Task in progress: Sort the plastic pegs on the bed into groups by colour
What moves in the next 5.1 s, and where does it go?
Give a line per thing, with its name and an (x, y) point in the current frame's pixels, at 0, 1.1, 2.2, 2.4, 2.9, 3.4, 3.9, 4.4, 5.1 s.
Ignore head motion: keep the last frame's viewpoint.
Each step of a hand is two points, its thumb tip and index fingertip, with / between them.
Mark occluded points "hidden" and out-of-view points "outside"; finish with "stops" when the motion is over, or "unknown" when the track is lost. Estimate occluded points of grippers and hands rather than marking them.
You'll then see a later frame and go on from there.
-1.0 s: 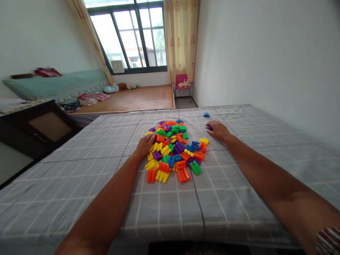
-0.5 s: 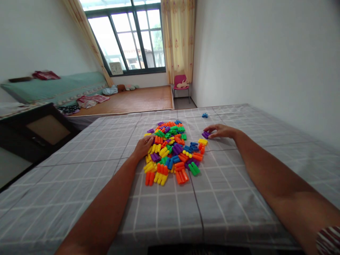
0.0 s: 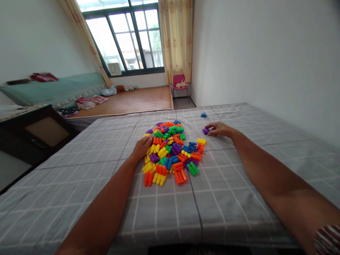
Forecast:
purple plastic peg block: (206, 131) (213, 125) (195, 135) stops
orange plastic peg block: hidden hidden hidden hidden hidden hidden (178, 159) (189, 134) (208, 127)
right hand: (208, 135)/(205, 129) (210, 128)/(210, 124) (195, 134)/(194, 133) (191, 135)/(190, 136) (183, 142)/(177, 136) (173, 153)/(166, 145) (175, 161)/(171, 159) (190, 141)/(187, 134) (210, 129)/(209, 124)

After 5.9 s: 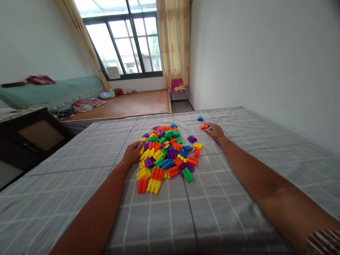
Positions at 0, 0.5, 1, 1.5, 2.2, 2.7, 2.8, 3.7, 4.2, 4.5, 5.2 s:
blue plastic peg block: (173, 126) (173, 126) (173, 126) (177, 121) (204, 120) (203, 118) (203, 118) (206, 119) stops
left hand: (144, 144)/(146, 144) (143, 144)/(146, 144) (143, 144)/(148, 144) (144, 144)/(147, 144) (144, 144)/(147, 145) (144, 144)/(147, 145) (144, 144)/(147, 145) (146, 143)/(149, 142) (143, 142)/(147, 139) (151, 149)/(154, 144) (140, 142)/(144, 140)
right hand: (205, 130)/(204, 125) (215, 131)/(212, 129) (177, 127)/(176, 125) (175, 122)/(178, 119) (204, 117)/(208, 119) (199, 121)/(199, 118) (200, 122)/(200, 118) (159, 142)/(157, 136) (157, 165)/(148, 155) (160, 143)/(154, 138) (185, 134)/(185, 132)

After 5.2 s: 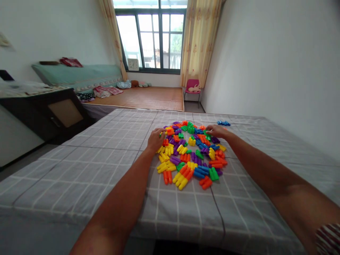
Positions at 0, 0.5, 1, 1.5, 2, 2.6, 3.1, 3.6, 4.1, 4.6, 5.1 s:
green plastic peg block: (208, 130) (215, 124) (238, 134) (243, 138) (247, 135) (231, 143) (232, 144) (232, 144) (239, 139) (253, 138) (250, 136)
right hand: (205, 133)/(205, 132) (215, 127)/(216, 125) (240, 134)/(241, 133) (240, 138)/(240, 135) (242, 137)/(242, 135) (234, 147)/(230, 141) (235, 144)/(231, 140) (235, 144)/(231, 140) (241, 142)/(239, 138) (253, 138)/(251, 136) (255, 137)/(250, 134)

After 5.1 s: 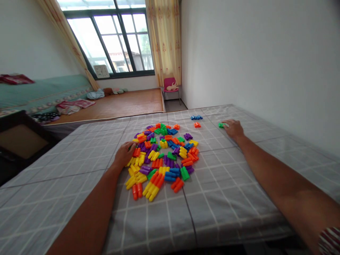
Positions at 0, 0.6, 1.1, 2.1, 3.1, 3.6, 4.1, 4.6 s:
green plastic peg block: (221, 125) (224, 126) (225, 125) (228, 125) stops
green plastic peg block: hidden hidden hidden (166, 130) (215, 127) (215, 127) (222, 124) (222, 125)
right hand: (224, 126)/(221, 124) (225, 128)/(221, 126) (225, 128)/(222, 128) (166, 134)/(164, 131) (222, 122)/(216, 120) (224, 124)/(225, 121) (221, 127)/(220, 122) (227, 126)/(228, 122)

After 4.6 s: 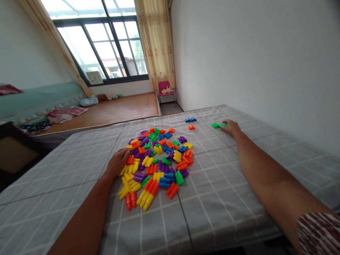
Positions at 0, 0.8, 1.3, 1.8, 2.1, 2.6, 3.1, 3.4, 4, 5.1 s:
green plastic peg block: hidden hidden hidden hidden hidden hidden hidden (130, 154) (131, 154) (216, 121)
left hand: (130, 151)/(133, 151) (130, 152)/(133, 151) (130, 152)/(133, 151) (130, 152)/(133, 151) (130, 152)/(133, 151) (130, 151)/(134, 151) (123, 150)/(129, 149) (121, 152)/(126, 148) (121, 155)/(122, 146) (122, 154)/(123, 150)
right hand: (221, 127)/(222, 122) (212, 127)/(217, 125) (218, 128)/(224, 124) (217, 129)/(222, 121) (215, 127)/(221, 121) (201, 122)/(202, 116) (152, 139)/(149, 137) (152, 142)/(152, 144) (136, 154)/(127, 156) (216, 120)/(220, 121)

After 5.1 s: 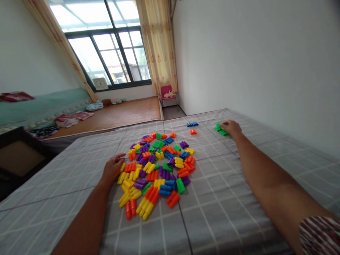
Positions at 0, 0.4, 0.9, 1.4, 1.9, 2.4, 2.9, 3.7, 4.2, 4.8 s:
orange plastic peg block: hidden hidden hidden hidden hidden hidden (192, 160) (192, 161) (202, 129) (198, 131)
right hand: (219, 124)/(222, 125) (218, 127)/(222, 128) (210, 121)/(211, 121) (160, 157)/(156, 158) (162, 136)/(162, 134) (155, 147)/(155, 144) (172, 141)/(173, 139) (195, 170)/(188, 164) (197, 129)/(202, 131) (197, 132)/(198, 128)

